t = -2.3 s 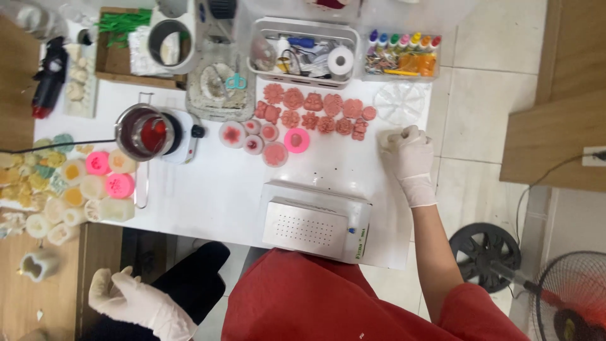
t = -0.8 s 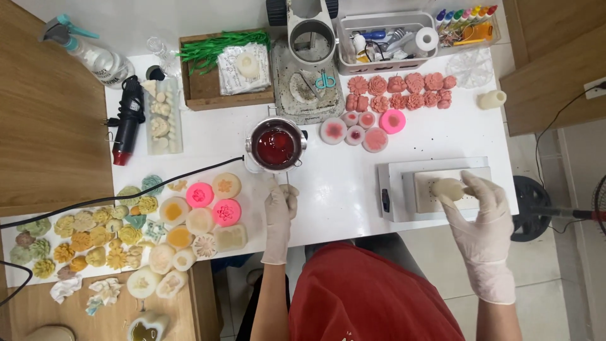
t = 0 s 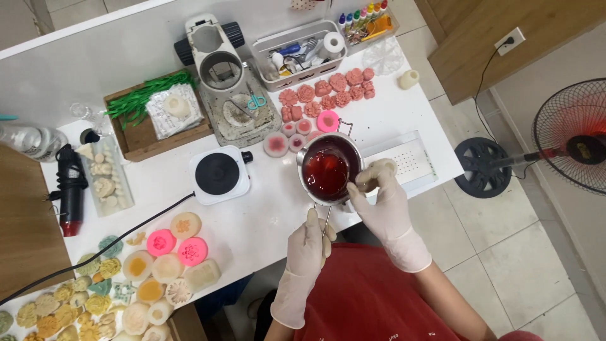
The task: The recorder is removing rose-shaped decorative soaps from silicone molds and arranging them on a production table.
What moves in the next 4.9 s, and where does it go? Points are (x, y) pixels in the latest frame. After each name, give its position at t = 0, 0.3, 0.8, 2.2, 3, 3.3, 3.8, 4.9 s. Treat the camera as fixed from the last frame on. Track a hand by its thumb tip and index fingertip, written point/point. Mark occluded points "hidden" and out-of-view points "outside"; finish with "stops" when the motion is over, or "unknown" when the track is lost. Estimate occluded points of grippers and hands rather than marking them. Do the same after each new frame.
steel melting pot: (329, 169) (362, 169) (378, 153) (371, 153) (352, 153) (352, 153) (353, 153) (374, 154)
small metal ladle spoon: (328, 162) (353, 159) (379, 147) (379, 156) (394, 158) (394, 156) (394, 156) (374, 163)
left hand: (310, 211)/(330, 238) (334, 211)/(352, 241) (350, 201)/(366, 228) (343, 197)/(355, 225) (327, 196)/(342, 223) (327, 196)/(342, 224) (327, 196)/(343, 225) (344, 197)/(356, 226)
right hand: (348, 187)/(360, 178) (378, 159)/(372, 150) (400, 151)/(395, 144) (411, 142)/(403, 144) (426, 149)/(418, 151) (421, 152)/(417, 152) (409, 173)/(408, 167) (398, 155)/(394, 155)

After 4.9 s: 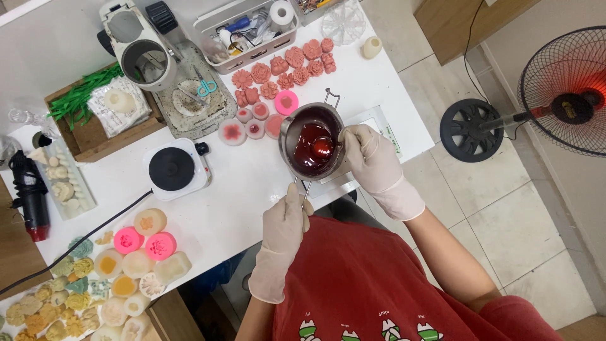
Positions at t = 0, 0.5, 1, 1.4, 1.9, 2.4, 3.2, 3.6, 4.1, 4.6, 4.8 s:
steel melting pot: (312, 142) (311, 143) (298, 143) (295, 145) (297, 145) (307, 144) (305, 143) (299, 143) stops
small metal ladle spoon: (323, 148) (329, 146) (344, 147) (345, 145) (343, 146) (320, 142) (324, 144) (338, 143) (343, 142) stops
left hand: (293, 187)/(310, 216) (293, 187)/(308, 215) (281, 186)/(298, 214) (278, 186)/(296, 214) (281, 186)/(297, 215) (287, 190)/(302, 219) (289, 188)/(303, 216) (283, 185)/(299, 213) stops
right hand: (347, 138)/(343, 138) (359, 131)/(354, 134) (377, 134)/(371, 137) (371, 141)/(369, 141) (355, 163)/(353, 158) (338, 151)/(336, 146) (356, 129)/(351, 131) (371, 128)/(365, 133) (371, 137)/(368, 137) (361, 156)/(358, 153) (372, 144)/(369, 143)

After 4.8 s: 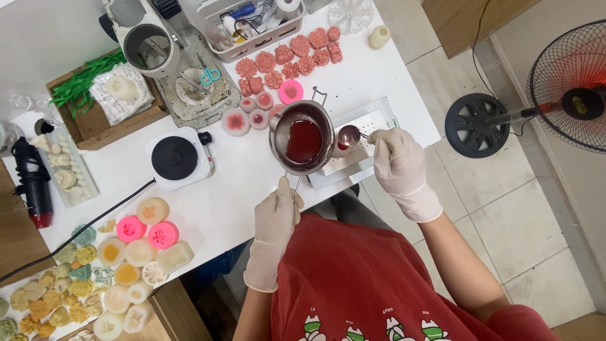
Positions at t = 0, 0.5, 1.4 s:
steel melting pot: (302, 137) (314, 139) (317, 140)
small metal ladle spoon: (349, 135) (324, 135) (329, 141)
right hand: (378, 140)/(374, 138) (340, 144)/(339, 137) (359, 127)/(355, 131)

